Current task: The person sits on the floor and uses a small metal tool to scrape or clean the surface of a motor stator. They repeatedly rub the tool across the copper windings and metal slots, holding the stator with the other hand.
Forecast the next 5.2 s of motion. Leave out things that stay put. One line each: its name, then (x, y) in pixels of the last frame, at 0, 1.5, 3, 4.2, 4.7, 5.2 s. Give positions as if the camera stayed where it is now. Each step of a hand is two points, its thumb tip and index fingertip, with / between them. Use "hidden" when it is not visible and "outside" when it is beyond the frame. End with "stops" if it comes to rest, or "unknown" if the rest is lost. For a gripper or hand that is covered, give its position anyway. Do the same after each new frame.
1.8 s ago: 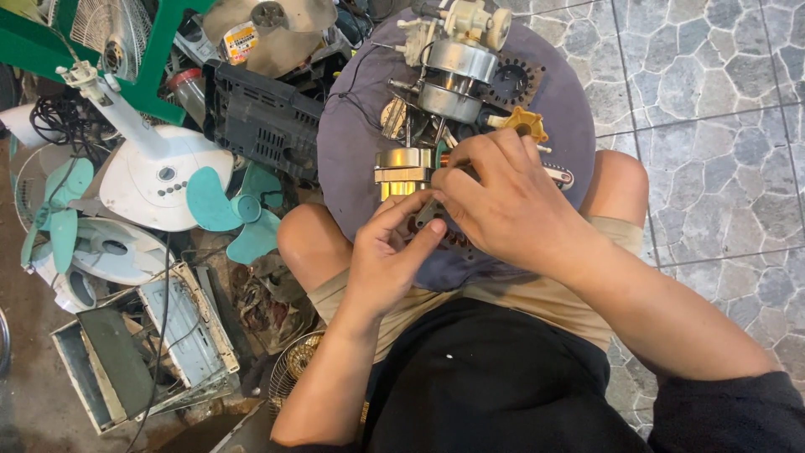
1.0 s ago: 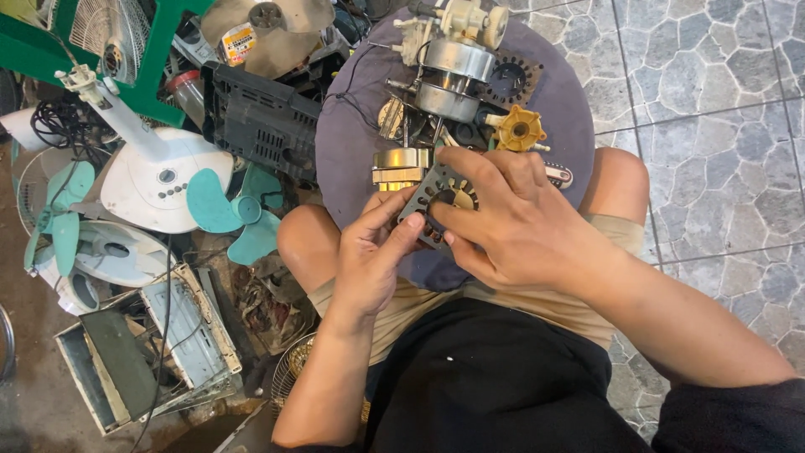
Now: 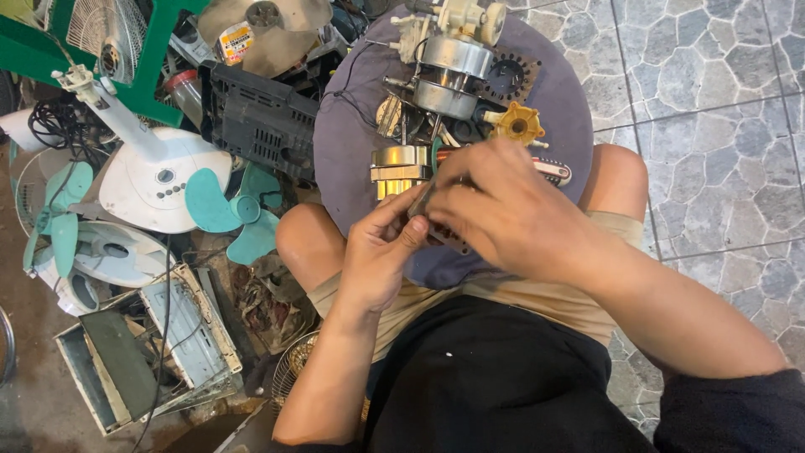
grey slotted motor stator: (443, 214) (446, 202) (440, 224) (442, 202) (435, 196) (444, 222)
left hand: (423, 223)/(421, 186) (407, 214)/(415, 181) (432, 229)/(431, 195) (410, 220)/(414, 187) (415, 220)/(413, 185) (420, 224)/(424, 191)
right hand: (432, 215)/(445, 209) (447, 232)/(447, 228) (425, 196)/(435, 188) (443, 217)/(450, 212) (443, 237)/(444, 226) (431, 184)/(444, 173)

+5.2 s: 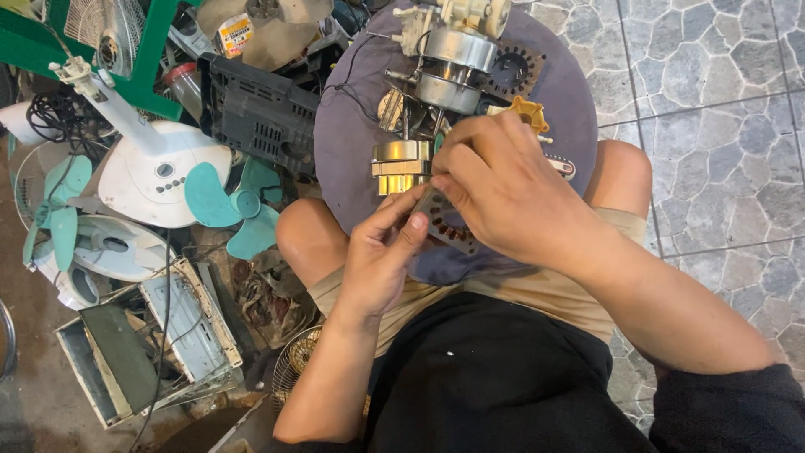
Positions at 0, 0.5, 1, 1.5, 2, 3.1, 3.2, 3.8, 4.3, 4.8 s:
grey slotted motor stator: (447, 218) (439, 206) (442, 199) (441, 194) (439, 196) (446, 226) (445, 226) (441, 203) stops
right hand: (434, 179)/(448, 168) (447, 190)/(442, 182) (458, 217)/(439, 201) (453, 217)/(438, 201) (457, 203)/(440, 201) (425, 183)/(435, 192) (422, 186)/(438, 192) (449, 226)/(445, 210) (444, 224)/(443, 220) (453, 209)/(458, 203)

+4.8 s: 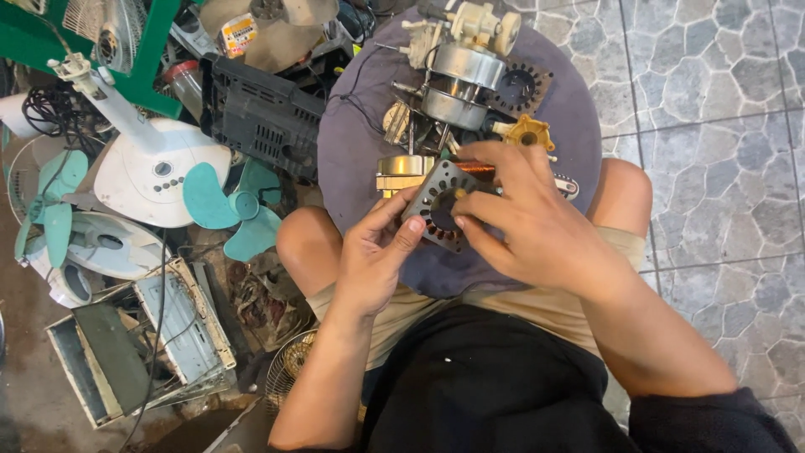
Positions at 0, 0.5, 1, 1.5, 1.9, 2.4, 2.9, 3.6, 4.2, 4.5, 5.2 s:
grey slotted motor stator: (447, 206) (449, 202) (447, 223) (450, 229) (446, 230) (445, 209) (446, 206) (440, 199) (448, 231) (445, 228) (448, 211)
left hand: (419, 222)/(416, 186) (430, 221)/(424, 189) (431, 226)/(431, 195) (441, 226)/(438, 194) (440, 223)/(433, 195) (420, 218)/(421, 185) (421, 221)/(424, 186) (427, 225)/(425, 187) (430, 235)/(429, 196) (431, 227)/(429, 195) (418, 222)/(422, 188)
right hand: (459, 218)/(463, 212) (446, 239)/(444, 231) (441, 180)/(452, 173) (443, 189)/(448, 186) (445, 186)/(450, 180) (453, 231)/(446, 206) (445, 234)/(454, 235) (442, 236)/(445, 234) (436, 197)/(445, 188) (441, 192)/(448, 186) (455, 240)/(459, 231)

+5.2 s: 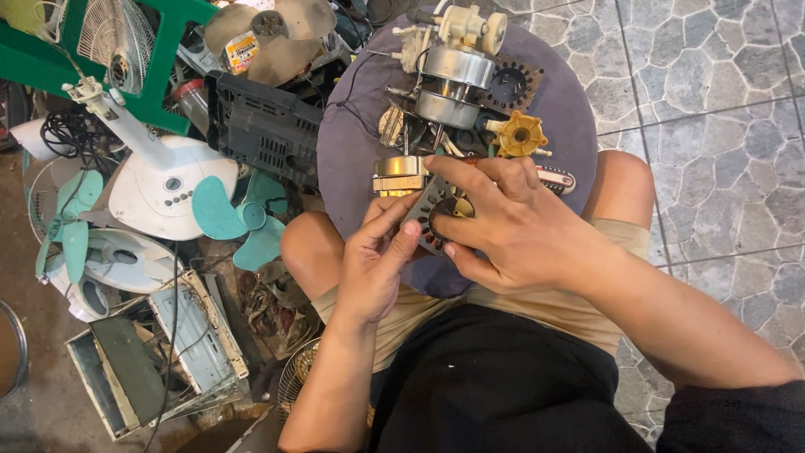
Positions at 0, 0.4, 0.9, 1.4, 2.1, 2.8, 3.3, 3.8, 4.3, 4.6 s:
grey slotted motor stator: (444, 214) (444, 213) (443, 226) (441, 231) (438, 218) (437, 191) (444, 211) (445, 217) (444, 204) (449, 199)
left hand: (414, 226)/(418, 193) (417, 228)/(417, 193) (423, 238)/(420, 198) (425, 229)/(422, 200) (410, 225)/(415, 196) (420, 218)/(413, 182) (425, 215)/(424, 179) (429, 215)/(428, 184) (418, 214)/(419, 184) (419, 215)/(424, 180)
right hand: (451, 242)/(455, 234) (454, 223)/(471, 217) (436, 195)/(448, 189) (437, 196)/(438, 197) (435, 258)/(446, 223) (433, 227)/(438, 219) (432, 185)/(436, 174) (428, 190)/(432, 181) (457, 228)/(440, 210) (454, 228)/(453, 222)

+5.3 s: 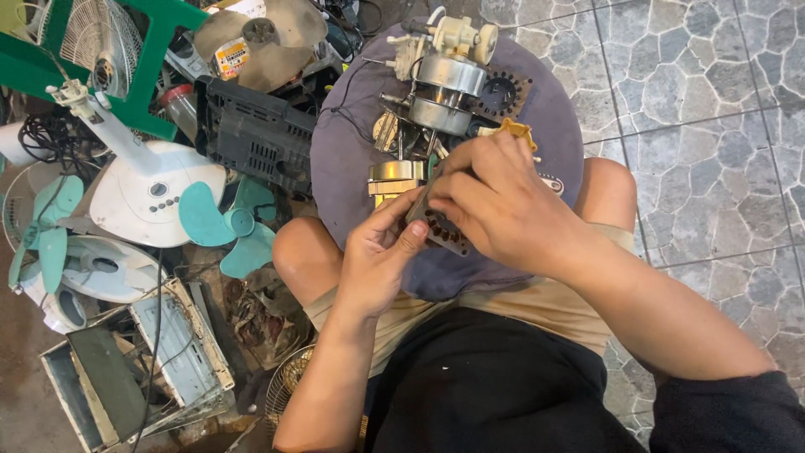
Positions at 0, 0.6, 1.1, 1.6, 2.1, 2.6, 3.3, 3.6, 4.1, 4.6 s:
grey slotted motor stator: (443, 216) (442, 226) (443, 215) (443, 205) (438, 206) (439, 226) (436, 203) (438, 204) (432, 202) (437, 225)
left hand: (422, 225)/(420, 190) (431, 226)/(425, 191) (417, 221)/(416, 191) (417, 224)/(415, 188) (423, 227)/(419, 189) (428, 227)/(422, 192) (407, 218)/(407, 183) (413, 221)/(410, 186) (418, 224)/(413, 189) (426, 226)/(419, 190)
right hand: (432, 203)/(441, 194) (433, 198)/(443, 188) (465, 228)/(444, 209) (454, 220)/(449, 216) (431, 210)/(446, 203) (431, 198)/(436, 187) (441, 231)/(437, 221) (448, 214)/(446, 202) (429, 214)/(439, 201) (434, 189)/(439, 183)

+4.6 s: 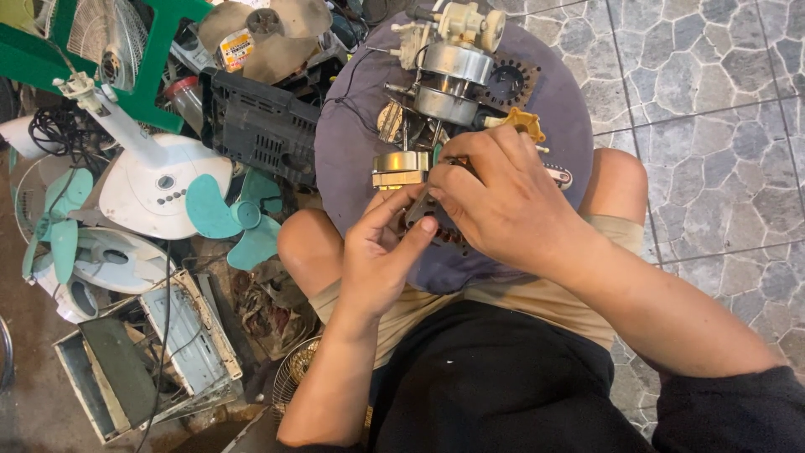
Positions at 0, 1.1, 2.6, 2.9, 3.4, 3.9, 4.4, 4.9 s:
grey slotted motor stator: (440, 219) (438, 192) (439, 218) (441, 224) (433, 210) (435, 202) (440, 194) (444, 216)
left hand: (430, 220)/(423, 183) (412, 212)/(408, 176) (429, 224)/(422, 184) (425, 217)/(423, 189) (410, 213)/(409, 185) (408, 215)/(410, 179) (412, 217)/(406, 180) (424, 227)/(422, 187)
right hand: (437, 183)/(442, 176) (442, 216)/(439, 200) (435, 186)/(445, 178) (438, 196)/(439, 187) (452, 229)/(432, 202) (429, 247)/(445, 210) (457, 211)/(466, 206) (439, 188)/(448, 178)

